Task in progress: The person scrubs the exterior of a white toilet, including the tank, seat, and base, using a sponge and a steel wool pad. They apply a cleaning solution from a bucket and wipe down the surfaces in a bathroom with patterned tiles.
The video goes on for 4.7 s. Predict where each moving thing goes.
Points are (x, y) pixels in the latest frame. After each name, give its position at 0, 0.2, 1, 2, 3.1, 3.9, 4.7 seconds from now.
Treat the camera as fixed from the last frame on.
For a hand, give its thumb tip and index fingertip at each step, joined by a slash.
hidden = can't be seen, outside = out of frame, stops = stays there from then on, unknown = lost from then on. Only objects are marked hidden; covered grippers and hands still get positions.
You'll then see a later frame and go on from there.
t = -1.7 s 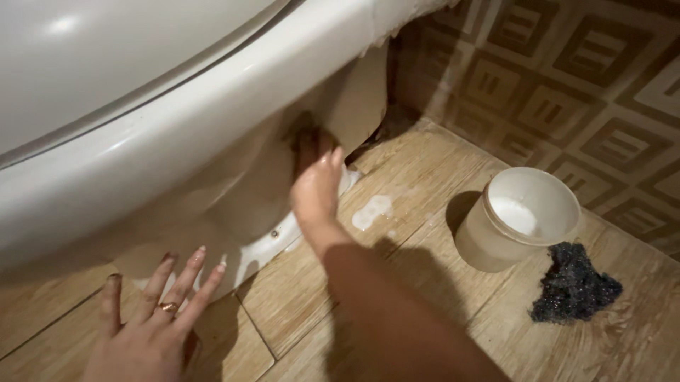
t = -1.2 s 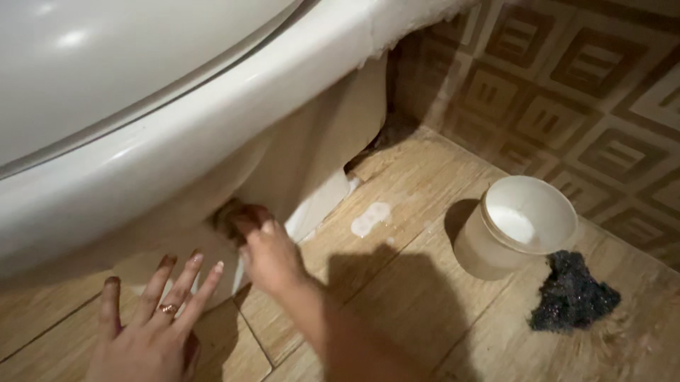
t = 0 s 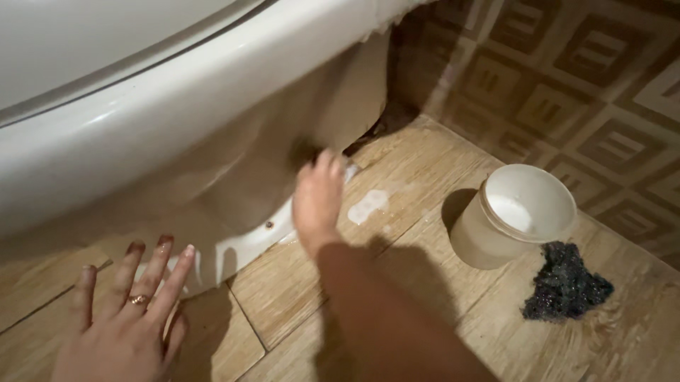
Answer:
yellow-green sponge: (307, 153) (269, 214) (237, 238) (210, 144) (203, 34) (145, 178) (72, 212)
left hand: (180, 308)/(184, 248) (173, 305)/(179, 249) (147, 322)/(148, 257) outside outside outside outside
right hand: (313, 175)/(312, 171) (269, 237)/(272, 222) (240, 243)/(252, 228) (211, 138)/(244, 115) (210, 49)/(209, 2) (207, 206)/(154, 212) (141, 250)/(88, 239)

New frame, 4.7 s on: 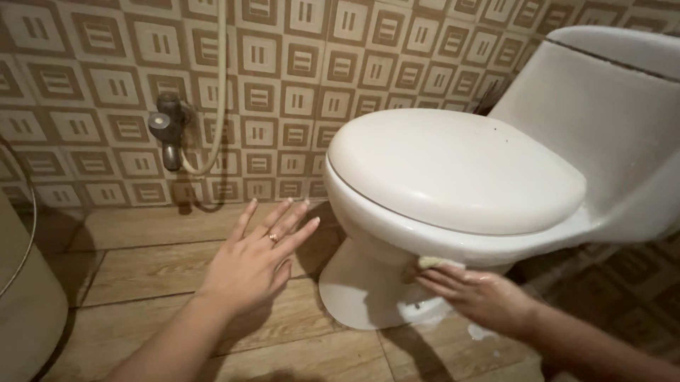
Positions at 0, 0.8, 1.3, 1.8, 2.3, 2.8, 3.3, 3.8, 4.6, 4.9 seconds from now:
yellow-green sponge: (430, 265) (375, 238) (337, 209) (396, 269) (345, 303) (352, 280) (346, 286) (340, 292) (320, 279) (365, 291)
left hand: (287, 262)/(319, 217) (302, 249)/(322, 203) (309, 249)/(323, 207) (305, 256)/(323, 212) (315, 261)/(332, 223) (317, 259)/(326, 228) (293, 253)/(308, 213) (288, 254)/(305, 215) (285, 265)/(308, 228) (297, 269)/(325, 233)
right hand: (466, 298)/(432, 280) (410, 282)/(373, 256) (355, 264)/(335, 227) (423, 310)/(406, 286) (358, 333)/(335, 303) (387, 307)/(353, 287) (332, 263)/(329, 236) (360, 317)/(338, 296) (324, 312)/(317, 284) (391, 318)/(381, 310)

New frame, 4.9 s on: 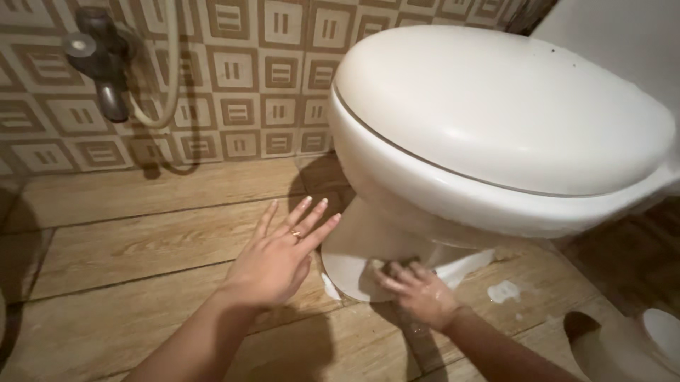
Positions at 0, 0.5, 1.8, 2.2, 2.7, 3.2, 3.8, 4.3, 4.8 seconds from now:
yellow-green sponge: (382, 273) (410, 273) (394, 256) (447, 251) (652, 317) outside outside outside hidden
dark steel wool pad: outside outside outside outside outside outside outside outside (395, 278)
left hand: (305, 258)/(339, 212) (344, 263)/(375, 220) (361, 283)/(399, 235) (391, 309)/(454, 266) (518, 322)/(617, 321) (586, 355)/(649, 316) (564, 348)/(596, 297) (450, 337)/(519, 321) (304, 311)/(342, 267)
right hand: (410, 298)/(397, 288) (430, 295)/(408, 276) (413, 260)/(410, 253) (482, 259)/(464, 242) (673, 316)/(653, 308) outside outside outside (406, 317)/(384, 297)

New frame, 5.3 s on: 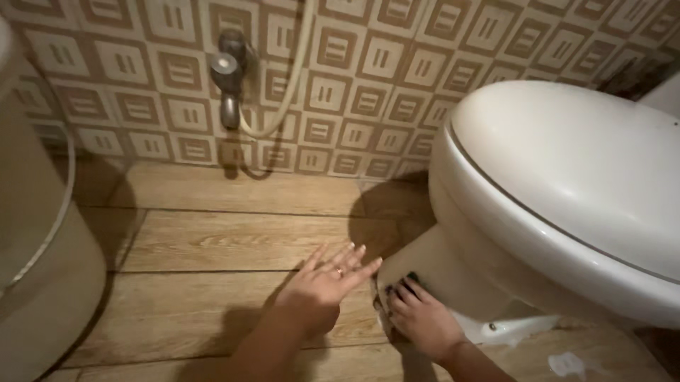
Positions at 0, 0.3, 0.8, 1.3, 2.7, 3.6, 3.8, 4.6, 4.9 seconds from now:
dark steel wool pad: (402, 289) (420, 240) (441, 285) (427, 261) (409, 254) (406, 280) (419, 249) (423, 234) (387, 282)
left hand: (324, 295)/(376, 259) (314, 277)/(353, 235) (311, 287)/(360, 245) (341, 272)/(378, 232) (326, 266)/(362, 228) (347, 261)/(353, 221) (345, 261)/(353, 220) (346, 260)/(354, 219) (340, 261)/(345, 220)
right hand: (402, 321)/(390, 298) (407, 270)/(405, 247) (453, 329)/(428, 292) (445, 300)/(425, 265) (413, 291)/(403, 258) (408, 311)/(398, 289) (418, 276)/(410, 249) (413, 267)/(408, 250) (385, 311)/(380, 289)

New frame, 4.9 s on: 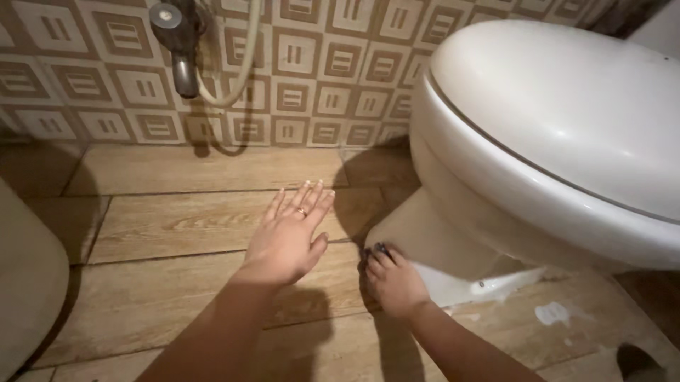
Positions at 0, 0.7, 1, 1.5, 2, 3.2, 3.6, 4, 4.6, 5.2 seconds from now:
dark steel wool pad: (377, 254) (377, 223) (379, 259) (414, 227) (398, 248) (395, 291) (457, 249) (431, 277) (495, 279) (430, 155)
left hand: (325, 235)/(328, 191) (321, 238)/(324, 199) (324, 242)/(326, 200) (323, 243)/(331, 193) (348, 260)/(357, 210) (390, 289)/(396, 236) (396, 278)/(405, 225) (393, 273)/(398, 220) (408, 267)/(417, 209) (409, 240)/(410, 174)
right hand: (376, 282)/(370, 261) (365, 249)/(371, 241) (389, 297)/(381, 275) (435, 261)/(403, 235) (409, 290)/(389, 261) (417, 318)/(393, 299) (478, 285)/(451, 264) (443, 306)/(427, 278) (520, 319)/(484, 291) (431, 227)/(423, 179)

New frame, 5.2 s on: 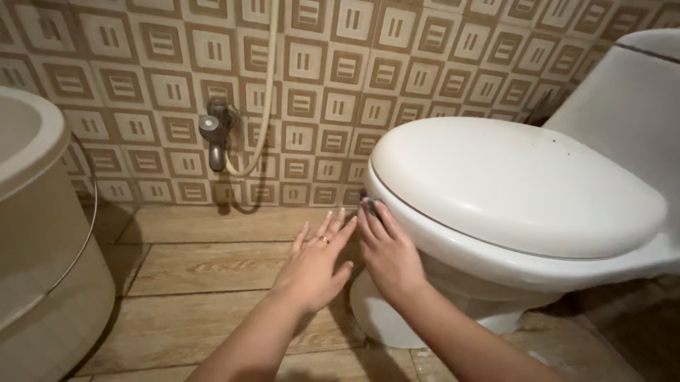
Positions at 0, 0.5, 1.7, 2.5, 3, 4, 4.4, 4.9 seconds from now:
dark steel wool pad: (371, 206) (487, 291) (526, 292) (597, 284) (528, 288) (597, 289) (536, 300) (546, 304)
left hand: (349, 266)/(352, 218) (329, 252)/(329, 206) (362, 264)/(367, 218) (422, 286)/(460, 245) (452, 289)/(498, 256) (453, 295)/(504, 255) (435, 292)/(492, 260) (395, 315)/(446, 288)
right hand: (373, 259)/(367, 223) (503, 321)/(466, 288) (551, 328)/(505, 296) (578, 312)/(623, 272) (517, 306)/(552, 268) (620, 283)/(607, 261) (553, 297)/(564, 292) (575, 278)/(547, 258)

